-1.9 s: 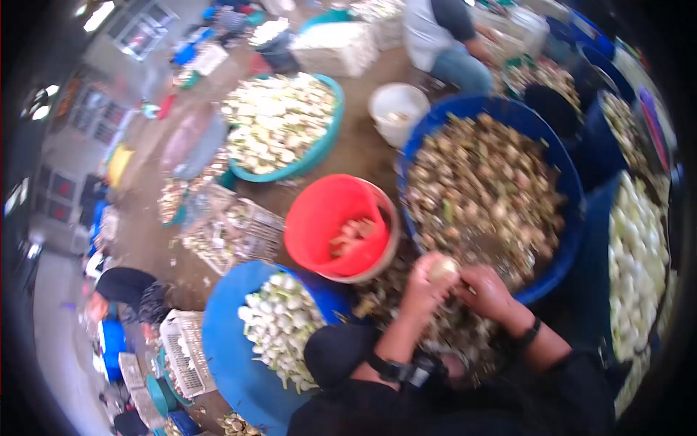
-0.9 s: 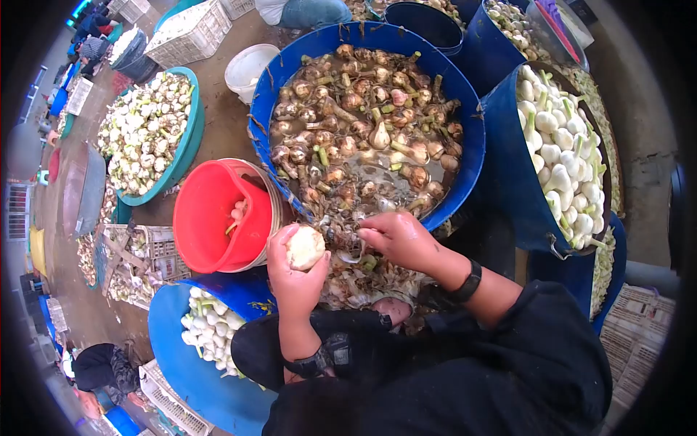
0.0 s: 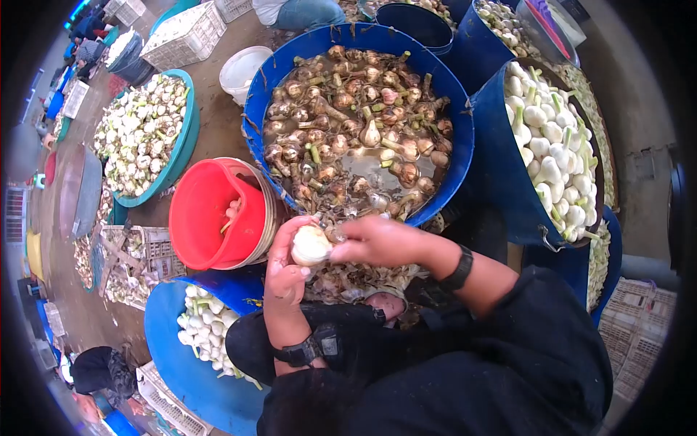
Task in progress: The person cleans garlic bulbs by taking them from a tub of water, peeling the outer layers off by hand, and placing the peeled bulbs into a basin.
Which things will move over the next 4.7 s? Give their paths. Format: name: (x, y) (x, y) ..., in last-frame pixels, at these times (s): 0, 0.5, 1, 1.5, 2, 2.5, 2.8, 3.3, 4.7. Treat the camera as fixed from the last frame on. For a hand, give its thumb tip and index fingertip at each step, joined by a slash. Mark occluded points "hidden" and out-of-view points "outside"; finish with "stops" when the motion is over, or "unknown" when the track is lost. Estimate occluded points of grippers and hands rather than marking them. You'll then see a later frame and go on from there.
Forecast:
garlic bulb: (310, 245) (311, 241) (318, 224) (192, 288) hidden hidden hidden hidden hidden
garlic bulb: hidden hidden hidden hidden (315, 227) (319, 236) (309, 232) (305, 238) hidden
left hand: (306, 266)/(303, 213) (309, 245)/(307, 208) (315, 236)/(295, 210) (188, 284)/(180, 283) (335, 221)/(308, 202) (333, 233)/(307, 212) (334, 236)/(304, 210) (304, 237)/(302, 209) (317, 221)/(281, 194)
right hand: (339, 240)/(354, 242) (325, 257)/(343, 253) (331, 214)/(325, 223) (346, 192)/(355, 181) (331, 227)/(318, 202) (334, 226)/(337, 226) (347, 212)/(351, 213) (324, 249)/(332, 247) (330, 194)/(330, 198)

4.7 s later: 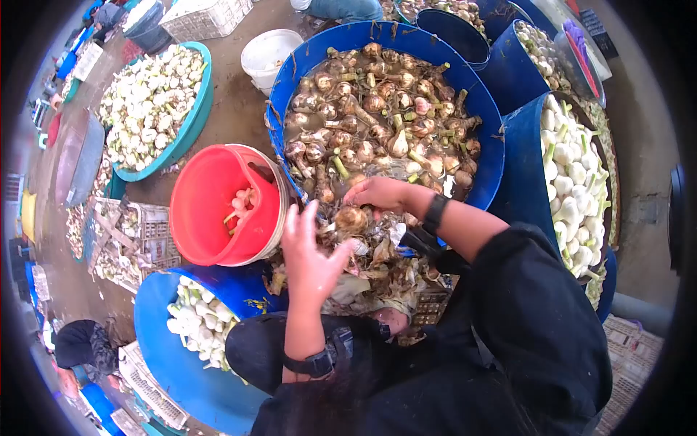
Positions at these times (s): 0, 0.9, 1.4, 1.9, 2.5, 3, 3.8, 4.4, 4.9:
garlic bulb: (350, 220) (342, 242) (334, 250) (349, 238) (342, 262) (326, 251) (348, 250) (295, 252) (290, 258)
left hand: (346, 238)/(310, 203) (357, 243)/(333, 218) (334, 262)/(332, 219) (348, 255)/(325, 214) (260, 280)/(318, 238) (318, 232)/(319, 226) (354, 255)/(352, 238) (265, 246)/(293, 240) (256, 248)/(282, 246)
right hand: (354, 204)/(352, 207) (373, 224)/(371, 225) (353, 264)/(359, 254) (366, 223)/(354, 233) (344, 267)/(335, 240) (339, 268)/(345, 268) (382, 225)/(367, 230) (376, 265)/(371, 240) (355, 264)/(356, 260)

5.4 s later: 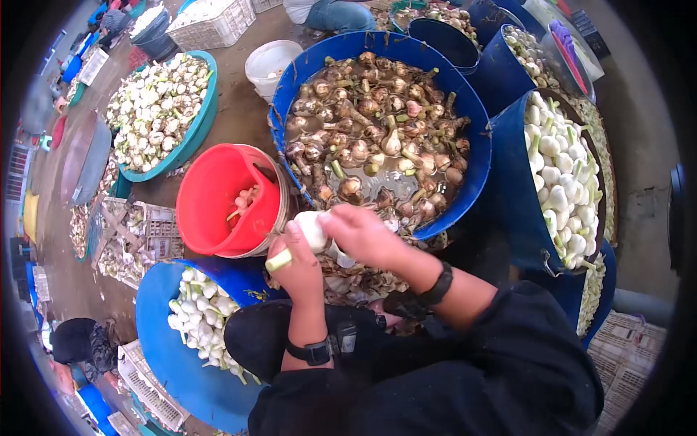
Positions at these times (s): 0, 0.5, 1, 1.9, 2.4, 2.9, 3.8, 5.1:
garlic bulb: (308, 231) (305, 232) (172, 318) hidden hidden hidden hidden hidden
garlic bulb with green stem: (348, 186) (348, 186) (345, 183) (333, 228) (322, 230) (327, 225) (269, 246) hidden
left hand: (287, 221)/(296, 224) (265, 223)/(291, 222) (205, 273)/(237, 272) (340, 227)/(320, 200) (330, 243)/(314, 199) (314, 234)/(316, 192) (243, 234)/(236, 226) (323, 201)/(323, 199)
right hand: (333, 206)/(341, 232) (321, 212)/(322, 228) (338, 194)/(334, 181) (351, 221)/(356, 221) (377, 204)/(368, 202) (348, 219)/(340, 240) (279, 251)/(270, 233) (357, 210)/(357, 209)

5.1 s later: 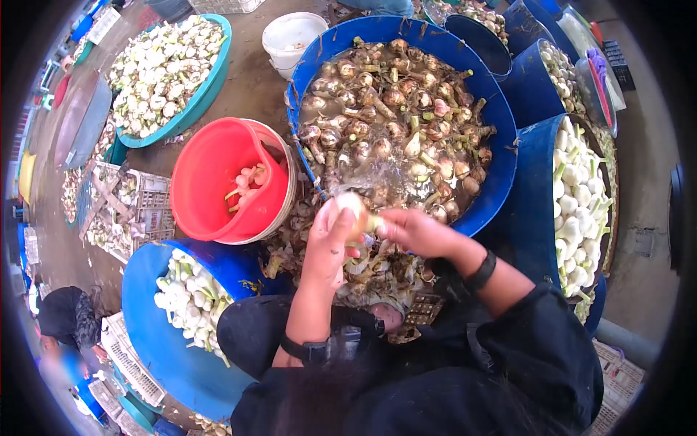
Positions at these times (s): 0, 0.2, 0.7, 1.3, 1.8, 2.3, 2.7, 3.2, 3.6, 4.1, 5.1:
large garlic bulb: (348, 215) (347, 230) (355, 240) (349, 252) (351, 255) (354, 260) (354, 253) (363, 219) (274, 255) hidden hidden
garlic bulb with long stem: hidden hidden (388, 192) (388, 192) (388, 192) (388, 192) (388, 192) (388, 192) (388, 192) (383, 184) (357, 232)
left hand: (345, 206)/(342, 199) (373, 236)/(340, 199) (370, 251)/(343, 210) (347, 265)/(351, 214) (366, 270)/(332, 206) (369, 275)/(333, 207) (368, 274)/(347, 216) (371, 257)/(330, 208) (219, 232)/(248, 234) (242, 247)/(206, 248) (374, 244)/(359, 204)
right hand: (380, 219)/(378, 215) (383, 228)/(380, 216) (400, 213)/(400, 213) (369, 254)/(361, 276) (382, 246)/(377, 235) (376, 249)/(380, 242) (371, 261)/(372, 273) (385, 217)/(371, 218) (401, 286)/(384, 275) (374, 183)/(375, 181) (371, 205)/(367, 200)

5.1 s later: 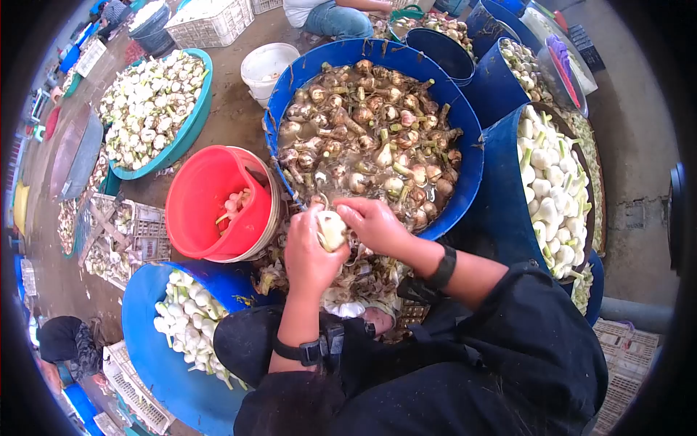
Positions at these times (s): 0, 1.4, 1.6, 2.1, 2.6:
garlic bulb with long stem: (330, 230) (317, 244) (327, 245) (279, 251) hidden
left hand: (347, 240)/(328, 205) (321, 250)/(313, 206) (336, 257)/(321, 208) (252, 240)/(260, 232) (290, 217)/(257, 201)
right hand: (340, 206)/(338, 204) (337, 250)/(338, 243) (344, 238)/(338, 250) (330, 254)/(323, 259) (348, 197)/(358, 190)

